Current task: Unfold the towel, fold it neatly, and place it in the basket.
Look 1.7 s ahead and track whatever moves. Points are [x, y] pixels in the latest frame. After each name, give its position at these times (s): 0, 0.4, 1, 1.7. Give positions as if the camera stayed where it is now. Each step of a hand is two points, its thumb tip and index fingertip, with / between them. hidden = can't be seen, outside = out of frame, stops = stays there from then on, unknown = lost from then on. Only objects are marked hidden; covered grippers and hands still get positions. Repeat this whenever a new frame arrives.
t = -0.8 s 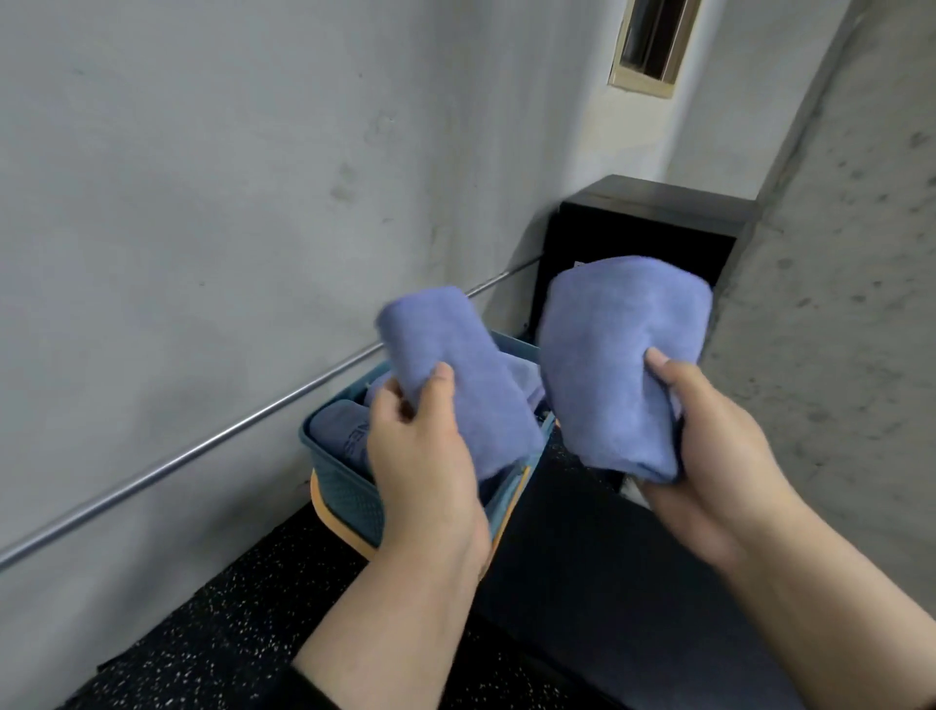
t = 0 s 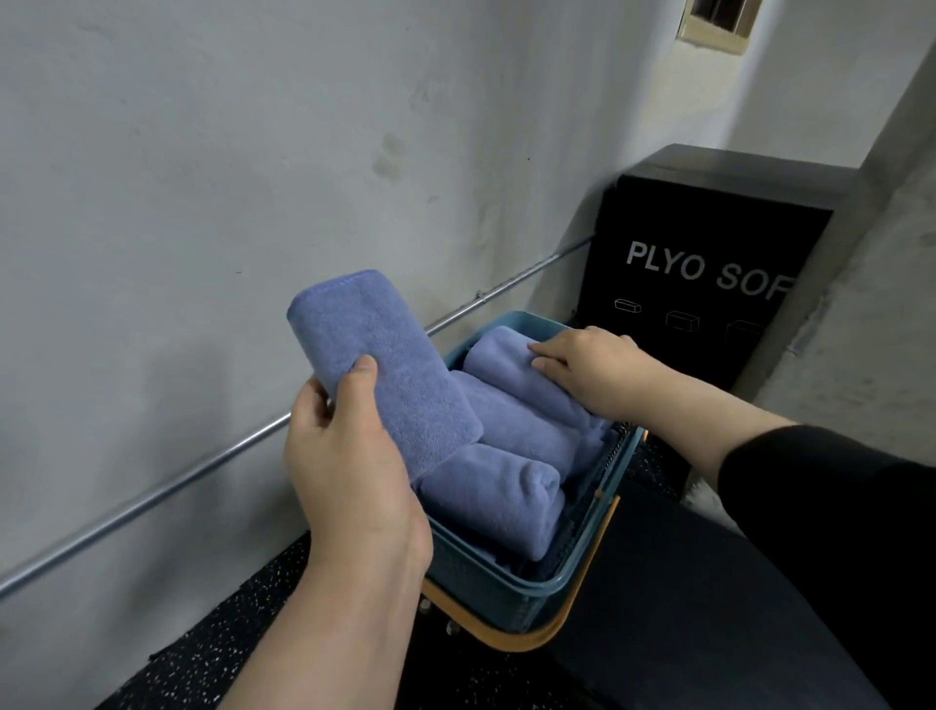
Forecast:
rolled blue towel: [526, 376] [580, 359] stops
rolled blue towel: [385, 372] [467, 363] [573, 289] [552, 330]
left hand: [366, 358]/[377, 355] [454, 343]/[440, 329] [483, 361]/[478, 344] [508, 386]/[512, 362]
right hand: [534, 356]/[531, 359] [577, 288]/[548, 278] [600, 277]/[597, 272] [564, 348]/[551, 321]

